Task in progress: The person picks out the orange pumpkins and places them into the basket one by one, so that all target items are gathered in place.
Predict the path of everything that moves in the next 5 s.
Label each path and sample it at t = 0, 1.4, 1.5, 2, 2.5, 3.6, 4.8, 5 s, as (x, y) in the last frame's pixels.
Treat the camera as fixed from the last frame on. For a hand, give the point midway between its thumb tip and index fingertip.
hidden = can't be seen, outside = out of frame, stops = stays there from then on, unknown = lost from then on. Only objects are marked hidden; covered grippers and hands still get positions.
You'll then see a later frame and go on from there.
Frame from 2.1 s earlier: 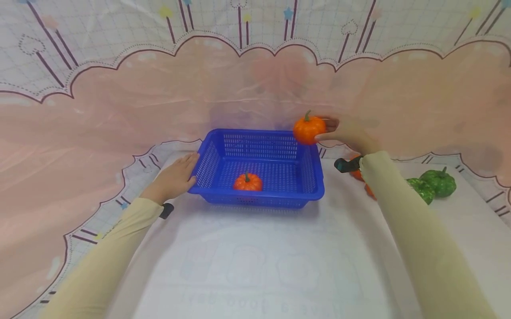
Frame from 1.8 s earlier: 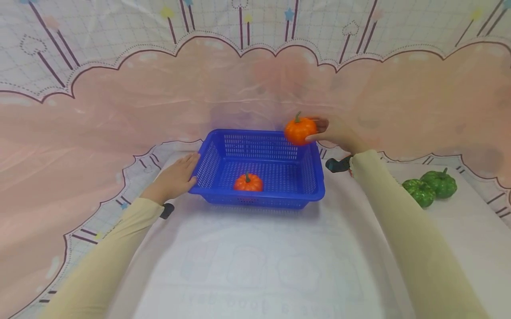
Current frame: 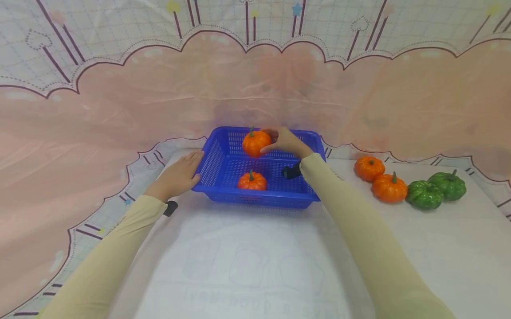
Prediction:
small orange pumpkin: (256, 144) (261, 157) stops
right hand: (254, 141) (257, 153) (257, 154) (258, 157) stops

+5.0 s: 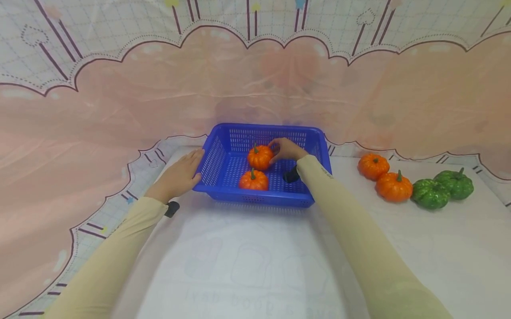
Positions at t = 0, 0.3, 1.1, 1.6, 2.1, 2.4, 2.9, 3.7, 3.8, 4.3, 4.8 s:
right hand: (263, 155) (263, 156) (262, 155) (261, 157) (260, 154) (259, 148) (260, 136) (260, 127) (261, 126) (272, 123) (287, 127)

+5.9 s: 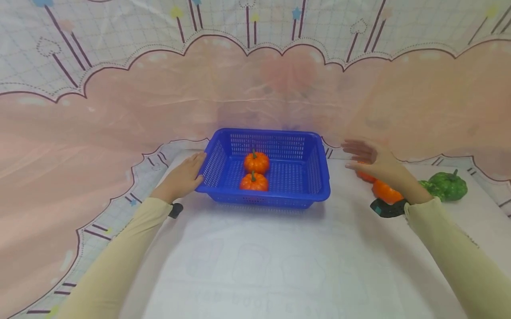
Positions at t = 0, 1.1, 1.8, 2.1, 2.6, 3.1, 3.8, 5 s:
right hand: (338, 151) (388, 169) (396, 177) (395, 181) (393, 182) (392, 184) (391, 185) (388, 188)

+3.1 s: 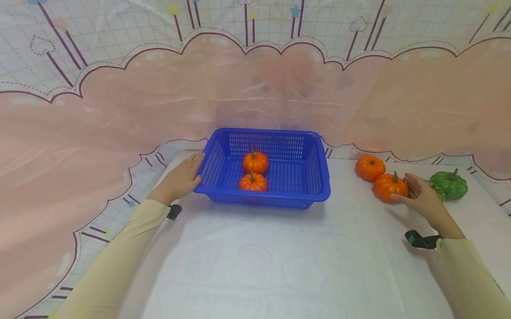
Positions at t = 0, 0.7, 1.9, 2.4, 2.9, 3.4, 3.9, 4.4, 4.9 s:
orange pumpkin with long green stem: (390, 188) (387, 190) (384, 190) stops
right hand: (392, 183) (391, 185) (388, 188) (385, 187) (385, 189) (384, 192) stops

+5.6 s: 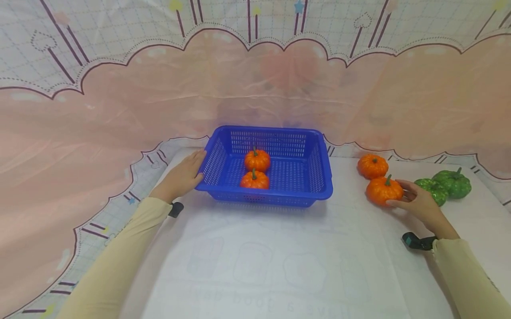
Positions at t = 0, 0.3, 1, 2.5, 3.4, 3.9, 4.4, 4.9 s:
orange pumpkin with long green stem: (384, 191) (385, 190) (391, 177) (378, 151) hidden hidden (313, 135) (297, 142)
right hand: (385, 190) (386, 189) (392, 178) (380, 149) unknown

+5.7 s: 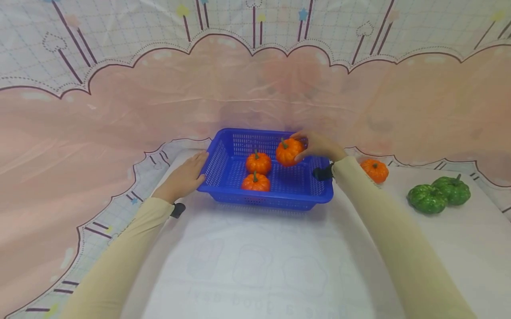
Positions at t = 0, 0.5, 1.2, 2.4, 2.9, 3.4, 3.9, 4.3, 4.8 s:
small orange pumpkin: (259, 163) (259, 163) (259, 163) (249, 164) (242, 165) (235, 166) stops
orange pumpkin with long green stem: (290, 152) (284, 156) (280, 156) (273, 158) (266, 159) (260, 161) (260, 162) (264, 164) (265, 164)
right hand: (287, 150) (281, 152) (277, 152) (270, 153) (264, 155) (257, 157) (258, 158) (261, 160) (262, 160)

